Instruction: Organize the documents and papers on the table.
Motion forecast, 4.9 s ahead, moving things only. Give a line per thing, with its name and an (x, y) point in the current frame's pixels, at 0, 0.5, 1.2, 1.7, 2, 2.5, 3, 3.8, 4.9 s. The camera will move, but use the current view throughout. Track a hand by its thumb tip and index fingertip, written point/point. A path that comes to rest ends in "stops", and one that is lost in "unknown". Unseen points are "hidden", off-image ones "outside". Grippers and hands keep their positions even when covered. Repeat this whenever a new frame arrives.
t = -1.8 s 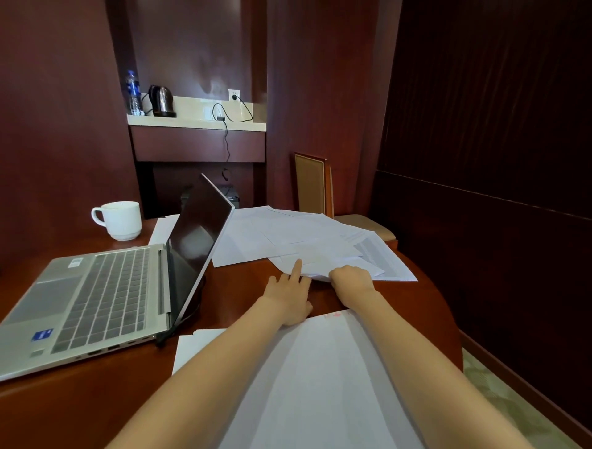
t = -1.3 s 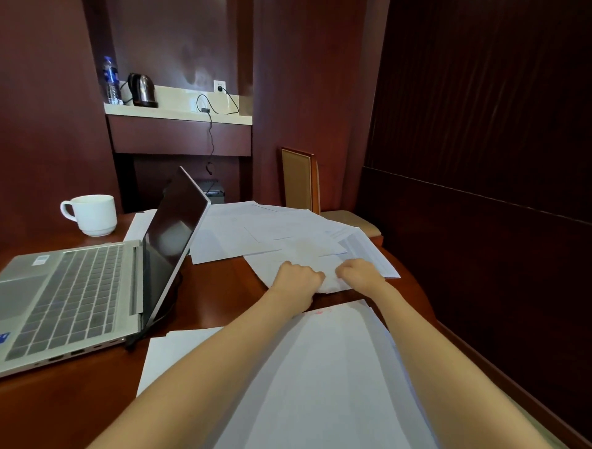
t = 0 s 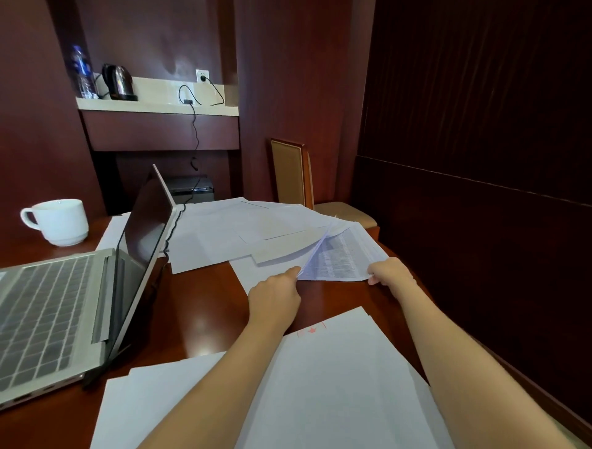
bunch of white paper sheets: (301, 256) (310, 252) (304, 282) (339, 241) (336, 206) (326, 239) (339, 213) (310, 402) (270, 403)
bunch of blank white sheets: (252, 223) (252, 223) (252, 223) (252, 223) (252, 223) (252, 223) (252, 223) (252, 223) (262, 234)
left hand: (283, 279)/(296, 263) (296, 269)/(303, 260) (360, 298)/(360, 304) (268, 247)/(235, 230) (261, 209)/(255, 193) (277, 224)/(256, 207) (257, 222)/(214, 179) (285, 317)/(280, 328) (229, 273)/(209, 268)
right hand: (373, 275)/(377, 272) (369, 260)/(371, 266) (357, 300)/(356, 289) (417, 233)/(421, 232) (422, 209)/(421, 203) (391, 230)/(391, 225) (414, 210)/(410, 206) (373, 319)/(364, 324) (269, 289)/(272, 271)

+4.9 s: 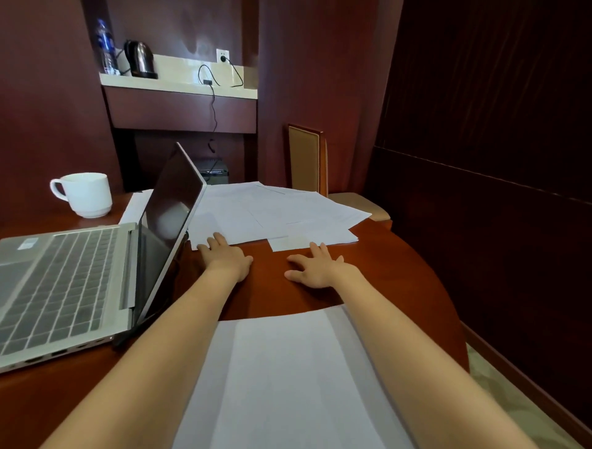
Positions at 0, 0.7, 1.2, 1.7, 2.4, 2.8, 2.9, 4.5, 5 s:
bunch of blank white sheets: (282, 218) (281, 214) (286, 219) (291, 236) (287, 240) (288, 240) (288, 240) (291, 261) (305, 255)
left hand: (247, 254)/(227, 248) (250, 246)/(237, 242) (261, 255)/(251, 252) (266, 277)/(254, 277) (251, 278)/(242, 260) (245, 282)/(210, 248) (245, 281)/(212, 246) (252, 269)/(217, 258) (256, 266)/(256, 260)
right hand: (285, 272)/(288, 255) (271, 248)/(287, 236) (276, 256)/(295, 254) (284, 278)/(300, 268) (280, 253)/(289, 237) (267, 266)/(280, 244) (270, 265)/(281, 246) (352, 273)/(373, 262) (352, 248)/(353, 262)

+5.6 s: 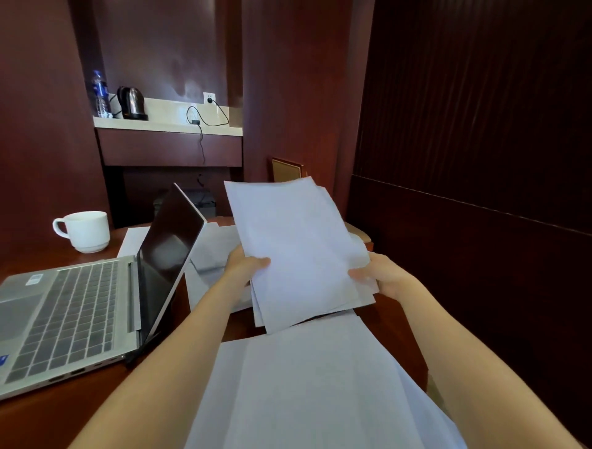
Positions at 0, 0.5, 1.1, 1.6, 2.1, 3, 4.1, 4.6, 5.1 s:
bunch of blank white sheets: (298, 252) (313, 230) (317, 234) (314, 209) (326, 298) (298, 386) stops
bunch of sheets with printed tables: (217, 245) (217, 245) (217, 245) (217, 245) (217, 245) (217, 245) (250, 242) (252, 241) (274, 253)
left hand: (268, 262)/(263, 249) (274, 221)/(272, 208) (285, 225)/(275, 217) (287, 219)/(284, 218) (318, 244)/(305, 210) (319, 310)/(312, 307) (222, 272)/(219, 269) (228, 272)/(236, 266) (296, 268)/(302, 257)
right hand: (348, 275)/(344, 262) (354, 241)/(352, 232) (345, 250)/(344, 239) (365, 252)/(366, 247) (387, 297)/(375, 293) (375, 318)/(374, 321) (308, 263)/(311, 262) (300, 270)/(301, 271) (314, 288)/(309, 284)

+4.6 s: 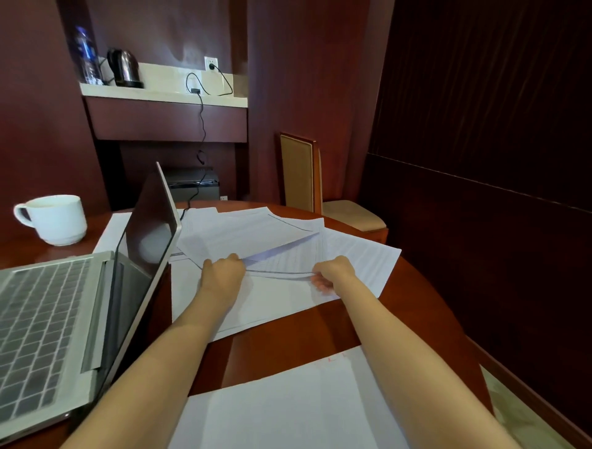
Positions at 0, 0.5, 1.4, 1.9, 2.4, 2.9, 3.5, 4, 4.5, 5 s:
bunch of sheets with printed tables: (254, 241) (280, 263) (336, 246) (353, 222) (369, 207) (358, 289) (325, 423) (306, 431) (303, 430) (308, 411)
left hand: (225, 275)/(235, 267) (311, 276)/(317, 262) (295, 254)/(269, 237) (316, 226)/(302, 209) (322, 199)/(292, 176) (349, 239)/(357, 170) (301, 351)/(291, 343) (269, 397)/(273, 378) (272, 369)/(282, 360) (282, 327)/(277, 319)
right hand: (314, 273)/(315, 275) (333, 303)/(326, 296) (386, 275)/(379, 271) (399, 238)/(401, 232) (439, 219)/(424, 220) (420, 273)/(412, 275) (375, 345)/(374, 344) (380, 344)/(372, 339) (376, 336)/(367, 338) (362, 302)/(359, 293)

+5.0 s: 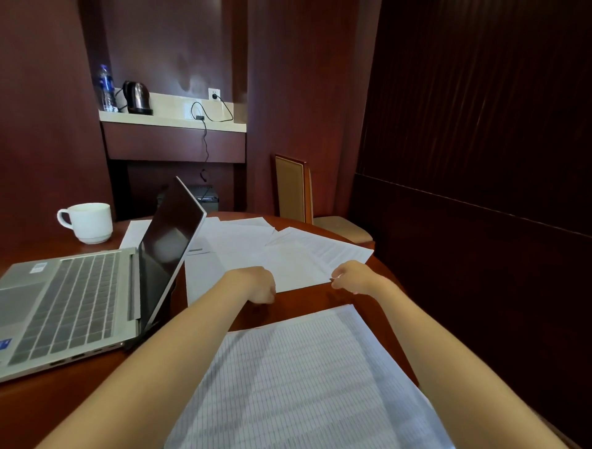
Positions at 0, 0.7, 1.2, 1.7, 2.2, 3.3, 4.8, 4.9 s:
bunch of white documents: (291, 258) (286, 250) (286, 245) (286, 243) (295, 246) (298, 276) (324, 247) (323, 242)
left hand: (272, 296)/(269, 295) (285, 285)/(285, 273) (267, 273)/(275, 261) (266, 272)/(273, 262) (260, 269)/(277, 260) (263, 282)/(249, 266) (270, 228)/(261, 221) (267, 226)/(256, 220)
right hand: (333, 280)/(332, 276) (338, 265)/(339, 265) (318, 271)/(328, 265) (322, 268)/(331, 263) (343, 267)/(337, 268) (357, 290)/(369, 284) (374, 253)/(374, 244) (374, 250)/(375, 239)

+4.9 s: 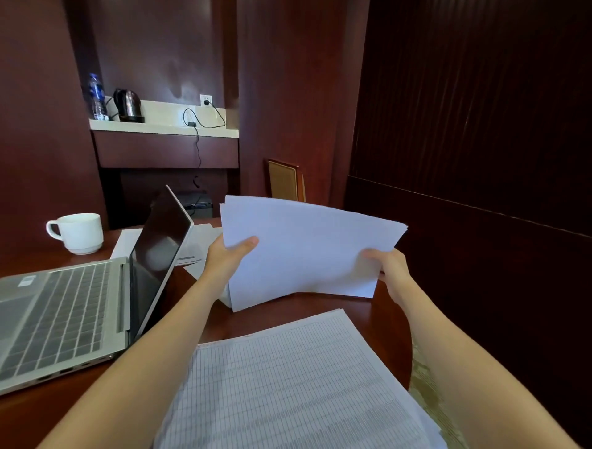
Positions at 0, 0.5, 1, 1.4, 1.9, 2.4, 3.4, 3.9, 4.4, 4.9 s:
bunch of white documents: (308, 249) (305, 252) (305, 250) (311, 270) (296, 389) (293, 428) (247, 394) stops
white sheets with printed text: (199, 269) (199, 269) (199, 269) (199, 269) (199, 269) (199, 269) (249, 268) (233, 271) (256, 269) (266, 270)
left hand: (256, 234)/(245, 227) (255, 228)/(240, 221) (245, 231)/(222, 216) (271, 238)/(261, 204) (291, 294)/(290, 294) (293, 320)/(294, 308) (250, 300)/(244, 296) (234, 308)/(236, 290) (228, 272)/(228, 293) (246, 270)/(245, 265)
right hand: (363, 254)/(364, 243) (368, 250)/(364, 240) (363, 245)/(360, 245) (363, 261)/(360, 258) (351, 331)/(337, 329) (351, 313)/(376, 340) (283, 273)/(284, 279) (252, 279)/(257, 282) (283, 276)/(283, 273) (307, 272)/(309, 272)

